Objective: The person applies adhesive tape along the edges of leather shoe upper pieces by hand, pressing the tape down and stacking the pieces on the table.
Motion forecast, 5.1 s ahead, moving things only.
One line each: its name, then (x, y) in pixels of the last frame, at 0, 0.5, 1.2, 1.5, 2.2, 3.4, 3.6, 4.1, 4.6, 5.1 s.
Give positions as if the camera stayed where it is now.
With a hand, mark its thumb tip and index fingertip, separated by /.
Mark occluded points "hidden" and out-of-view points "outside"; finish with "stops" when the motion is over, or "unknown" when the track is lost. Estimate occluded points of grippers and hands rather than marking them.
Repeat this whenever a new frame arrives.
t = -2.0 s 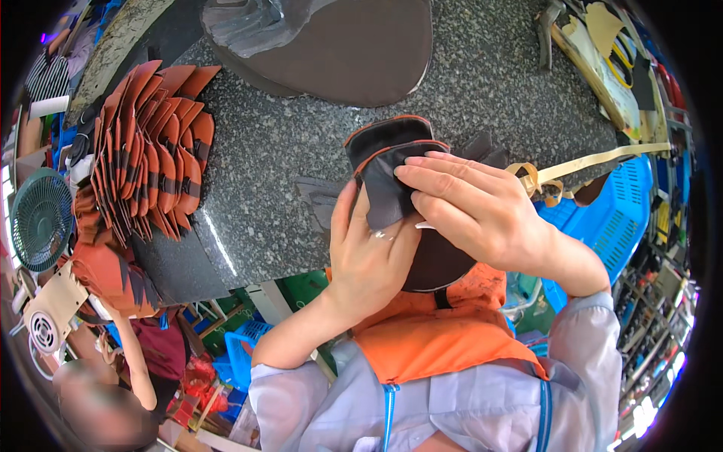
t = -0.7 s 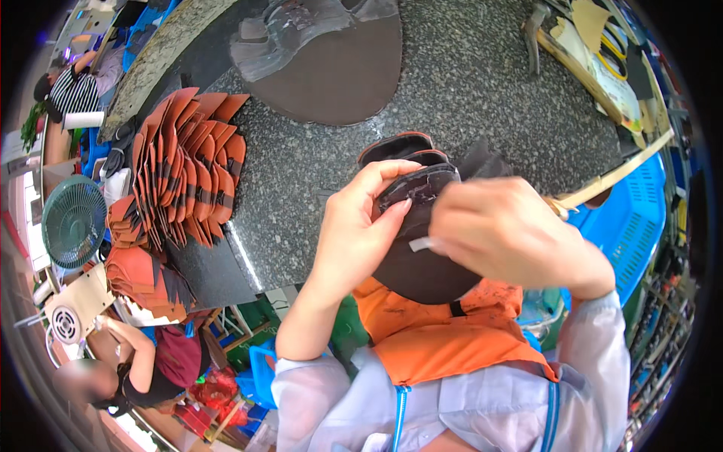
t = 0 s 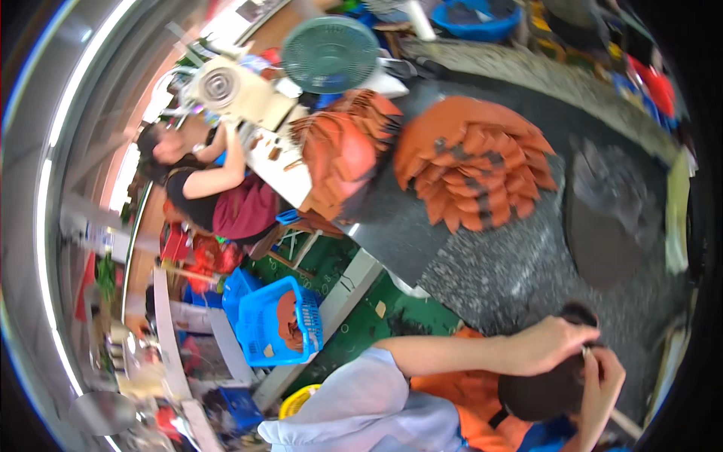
adhesive tape strip: (616, 416) (620, 373) (624, 392) (626, 381) (606, 388) hidden hidden (612, 389) (612, 392) (618, 399)
small stack of leather shoe uppers: (544, 382) (550, 353) (563, 374) (557, 377) (547, 375) (538, 334) (549, 356) (540, 355) (541, 357) (549, 362)
left hand: (574, 351)/(593, 330) (554, 326)/(575, 310) (556, 354)/(578, 344) (549, 363)/(569, 365) (547, 352)/(569, 334) (119, 283)/(83, 232) (137, 295)/(98, 241) unknown
right hand: (590, 357)/(589, 359) (582, 399)/(590, 401) (595, 337)/(601, 342) (574, 355)/(579, 346) (555, 369)/(568, 352) (575, 342)/(580, 341) (575, 330)/(583, 332) (579, 346)/(586, 341) (566, 352)/(575, 345) (589, 352)/(598, 347)

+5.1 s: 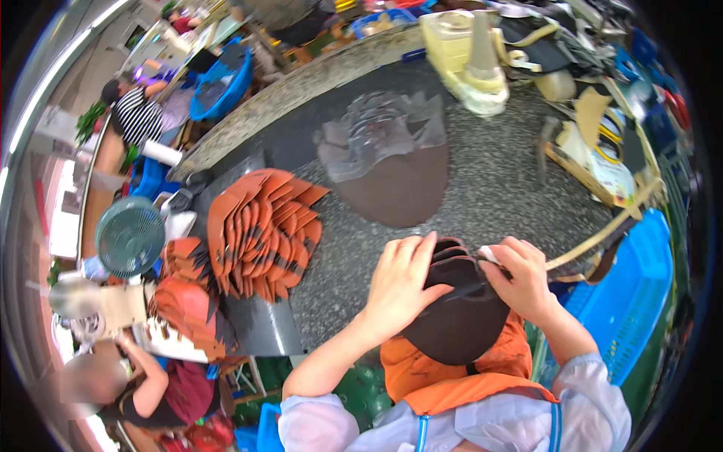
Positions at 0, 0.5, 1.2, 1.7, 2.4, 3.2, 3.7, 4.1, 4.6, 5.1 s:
adhesive tape strip: (559, 261) (581, 252) (532, 277) (503, 287) (444, 280) (431, 299) (433, 295) (434, 292) (444, 281) (469, 300)
small stack of leather shoe uppers: (454, 307) (394, 270) (347, 267) (349, 265) (351, 265) (349, 259) (350, 260) (347, 255) (198, 255) (222, 222)
left hand: (444, 287)/(432, 234) (378, 282)/(349, 256) (360, 313)/(359, 294) (377, 322)/(358, 294) (372, 310)/(370, 299) (374, 322)/(363, 300) (352, 307)/(345, 288) (367, 311)/(371, 292) (171, 296)/(139, 268) (219, 259)/(205, 234)
right hand: (484, 265)/(488, 255) (526, 268)/(527, 259) (470, 285)/(464, 279) (442, 314)/(438, 307) (434, 294)/(426, 281) (434, 309)/(423, 299) (437, 306)/(426, 294) (436, 304)/(426, 292) (444, 290)/(435, 282) (423, 266)/(414, 256)

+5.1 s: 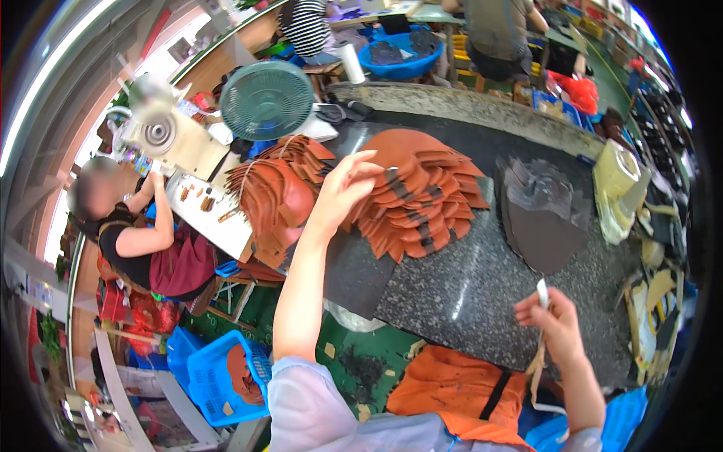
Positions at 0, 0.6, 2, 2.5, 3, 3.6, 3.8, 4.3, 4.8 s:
adhesive tape strip: (539, 356) (501, 289) (558, 274) hidden hidden (599, 306) (611, 306) (549, 391) (558, 335)
large pile of orange-brown leather uppers: (416, 198) (415, 188) (456, 146) stops
dark-lined leather shoe upper: hidden hidden hidden (551, 226) (535, 229) (544, 279) (547, 320) (501, 300) (525, 346)
left hand: (372, 186)/(373, 156) (387, 173)/(366, 161) (460, 165)/(447, 144) (533, 198)/(535, 166) (551, 226)/(548, 177) (528, 263)/(535, 247) (538, 285)/(545, 267) (539, 335)/(545, 312) (554, 335)/(562, 287)
right hand: (528, 311)/(524, 300) (497, 192)/(489, 195) (621, 164)/(605, 148) unknown

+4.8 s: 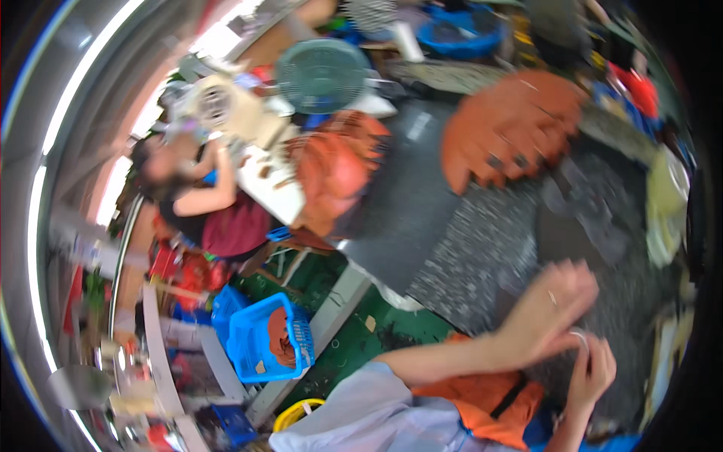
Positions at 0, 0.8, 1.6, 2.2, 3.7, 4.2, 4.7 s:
adhesive tape strip: (581, 339) (559, 317) (567, 311) (580, 370) (580, 384) (562, 330) (549, 312)
dark-lined leather shoe upper: (542, 345) (537, 348) (546, 339) (544, 348) (573, 286) stops
dark-lined leather shoe upper: (578, 226) (578, 226) (578, 226) (578, 226) (567, 236) (530, 347) (533, 353)
left hand: (575, 338)/(589, 287) (543, 313)/(557, 299) (537, 301)/(549, 286) (540, 325)/(559, 323) (566, 195)/(570, 174) (539, 313)/(552, 291) (537, 313)/(553, 295)
right hand: (586, 343)/(586, 338) (559, 323)/(565, 320) (570, 322)/(587, 309) (566, 313)/(570, 300) (584, 334)/(593, 315) (566, 341)/(591, 285) (563, 324)/(568, 277)

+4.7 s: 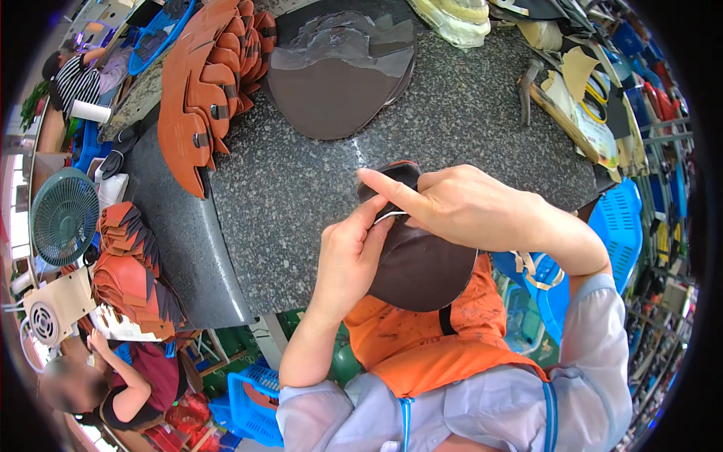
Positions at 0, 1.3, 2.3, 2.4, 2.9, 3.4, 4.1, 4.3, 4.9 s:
adhesive tape strip: (393, 215) (500, 245) (536, 251) (537, 253) (522, 286) (407, 215) (392, 207) (398, 204) (402, 240)
dark-lined leather shoe upper: (418, 262) (425, 254) (391, 176) (391, 176) (391, 176) (391, 176) (391, 176) (391, 176) hidden
dark-lined leather shoe upper: (337, 81) (337, 81) (363, 90) (364, 105) (405, 260) (418, 266) (414, 257) (417, 259) (423, 276)
left hand: (384, 223)/(386, 190) (409, 238)/(412, 209) (338, 53)/(321, 36) (330, 64)/(311, 50) (370, 219)/(366, 196) (388, 225)/(389, 187) (364, 228)/(362, 197) (377, 236)/(380, 206) (404, 256)/(407, 228)
right hand: (421, 212)/(375, 167) (409, 196)/(402, 179) (526, 166)/(527, 129) (522, 166)/(528, 123) (494, 225)/(492, 218) (416, 218)/(428, 214) (417, 209)/(442, 201) (412, 197)/(439, 201) (419, 243)/(419, 228)

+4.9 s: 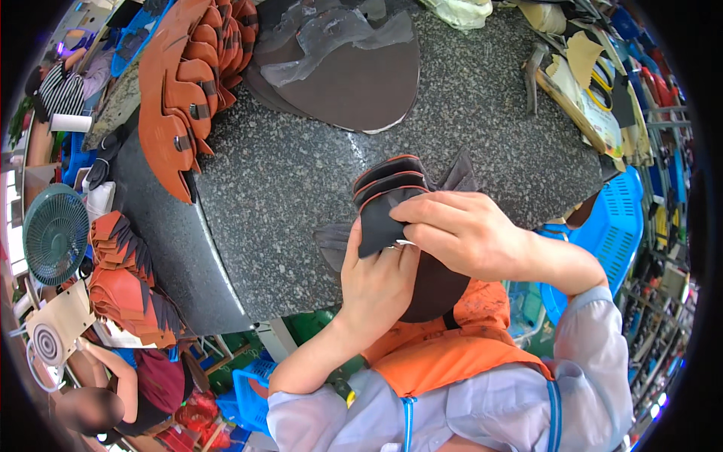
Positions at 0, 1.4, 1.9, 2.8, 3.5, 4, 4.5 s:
adhesive tape strip: (404, 242) (516, 181) (405, 225) (454, 151) (404, 252) (495, 173) (557, 161)
dark-lined leather shoe upper: (427, 277) (393, 192) (393, 192) hidden hidden hidden hidden
dark-lined leather shoe upper: (350, 73) (418, 252) (423, 268) (440, 250) (418, 275) (422, 244) (422, 244)
dark-lined leather shoe upper: hidden (319, 46) (319, 46) (319, 46) (319, 46) (319, 46) (357, 57)
left hand: (406, 254)/(407, 224) (358, 239)/(362, 215) (393, 240)/(390, 193) (428, 286)/(444, 271) (402, 249)/(405, 233) (310, 125)/(307, 112) (325, 38)/(292, 25)
right hand: (423, 244)/(422, 229) (508, 202)/(505, 160) (424, 234)/(439, 223) (448, 173)/(467, 171) (425, 259)/(421, 240) (477, 198)/(469, 173) (542, 157)/(538, 129)

